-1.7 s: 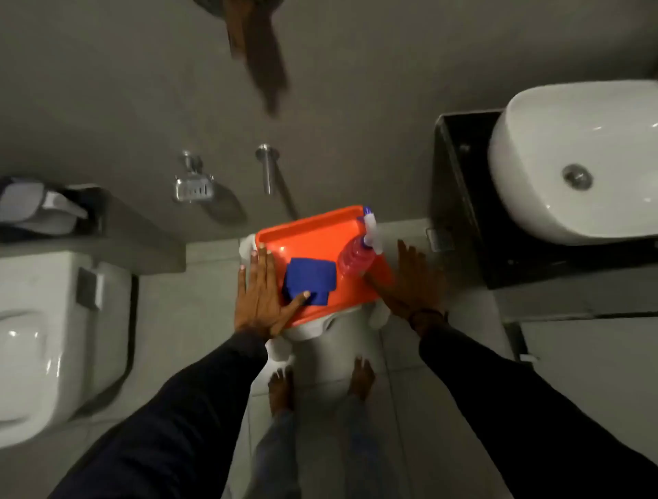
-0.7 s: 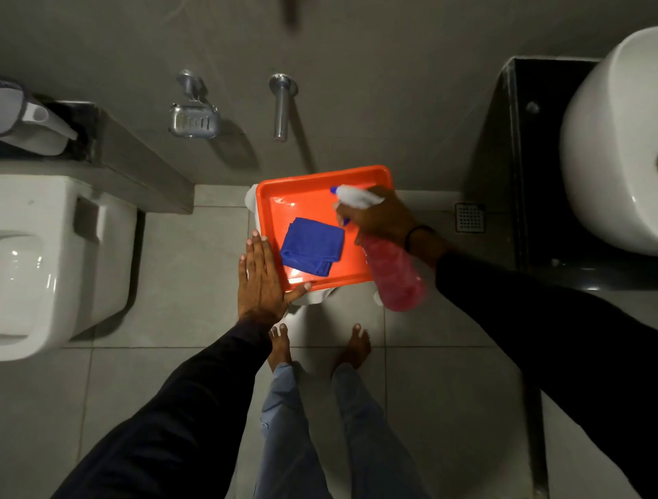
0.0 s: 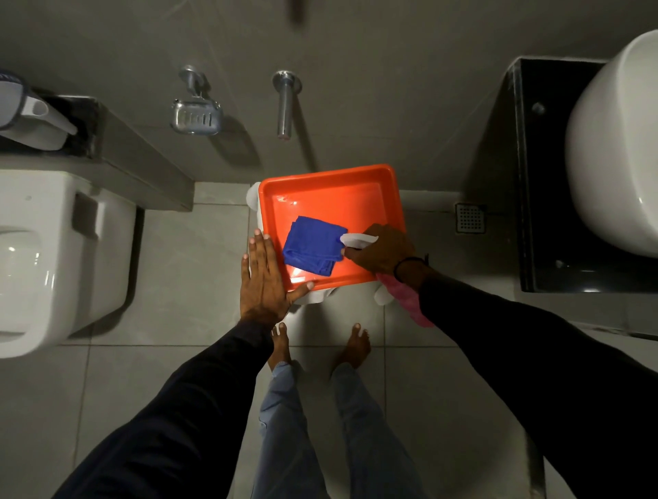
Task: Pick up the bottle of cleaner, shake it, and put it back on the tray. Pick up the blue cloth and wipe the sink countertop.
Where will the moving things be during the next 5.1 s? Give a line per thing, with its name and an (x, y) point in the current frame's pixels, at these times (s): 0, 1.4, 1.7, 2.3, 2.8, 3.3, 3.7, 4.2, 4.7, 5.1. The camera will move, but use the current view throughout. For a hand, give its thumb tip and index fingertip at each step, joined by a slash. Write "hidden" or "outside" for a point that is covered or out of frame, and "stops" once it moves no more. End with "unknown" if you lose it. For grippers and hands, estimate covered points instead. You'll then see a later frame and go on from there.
pink spray bottle: (396, 282) (376, 214) (379, 225) stops
folded blue cloth: (315, 245) (315, 245) (315, 245) (321, 246) (317, 244) (320, 269) (442, 320) (571, 295) (577, 277) (570, 278)
left hand: (313, 282)/(267, 241) (313, 284)/(267, 243) (315, 282)/(269, 242) (306, 237)/(303, 220) (303, 241)/(295, 228) (299, 268)/(299, 265) (413, 314)/(413, 307) (549, 292)/(536, 281) (580, 307)/(601, 263) (561, 304)/(592, 263)
right hand: (344, 250)/(365, 239) (373, 178)/(374, 183) (377, 210)/(388, 207) (333, 253)/(344, 267) (322, 248)/(334, 256) (335, 279)/(353, 287) (460, 327)/(470, 320) (585, 307)/(590, 298) outside outside

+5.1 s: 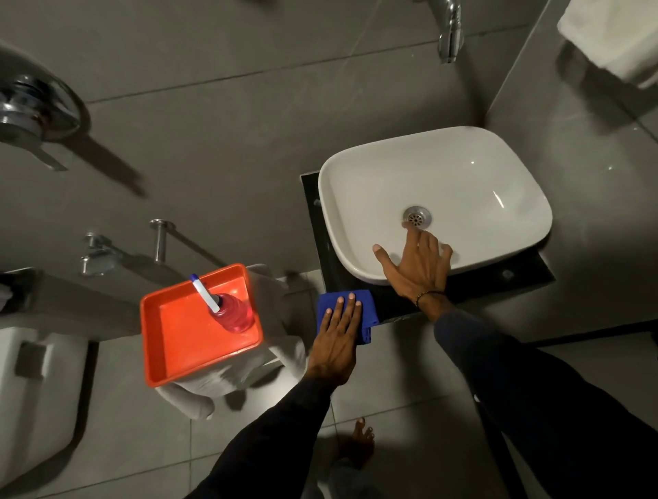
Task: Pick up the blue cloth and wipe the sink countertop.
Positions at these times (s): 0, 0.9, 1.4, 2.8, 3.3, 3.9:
folded blue cloth: (347, 315) (333, 299) (313, 235) (307, 181) (312, 223) (343, 318)
left hand: (350, 337)/(355, 300) (328, 319)/(339, 283) (319, 253)/(322, 224) (311, 190)/(315, 174) (321, 241)/(323, 218) (346, 340)/(352, 305)
right hand: (379, 248)/(409, 229) (371, 229)/(401, 219) (377, 231)/(403, 222) (379, 227)/(397, 222) (379, 227)/(394, 218) (392, 227)/(400, 225)

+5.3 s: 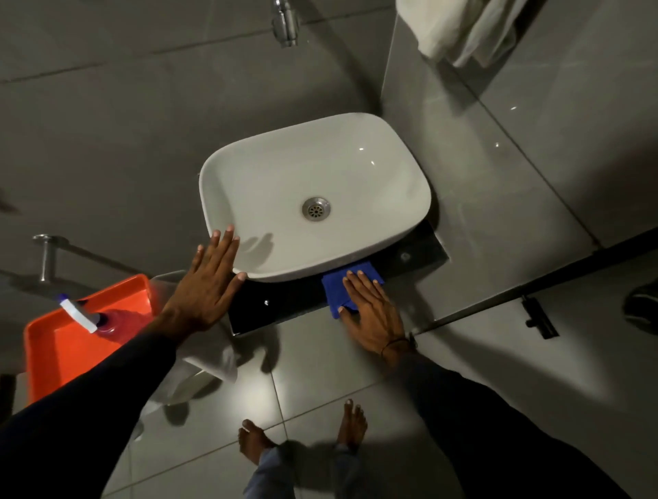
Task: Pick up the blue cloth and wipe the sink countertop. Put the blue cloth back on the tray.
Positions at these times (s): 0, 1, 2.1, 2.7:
folded blue cloth: (353, 288) (420, 259) (211, 364) (76, 385)
left hand: (239, 275)/(233, 239) (218, 282)/(204, 246) (190, 369)/(200, 365) (49, 392)/(54, 390)
right hand: (349, 307)/(354, 276) (380, 281)/(389, 260) (216, 358)/(226, 357) (90, 386)/(102, 384)

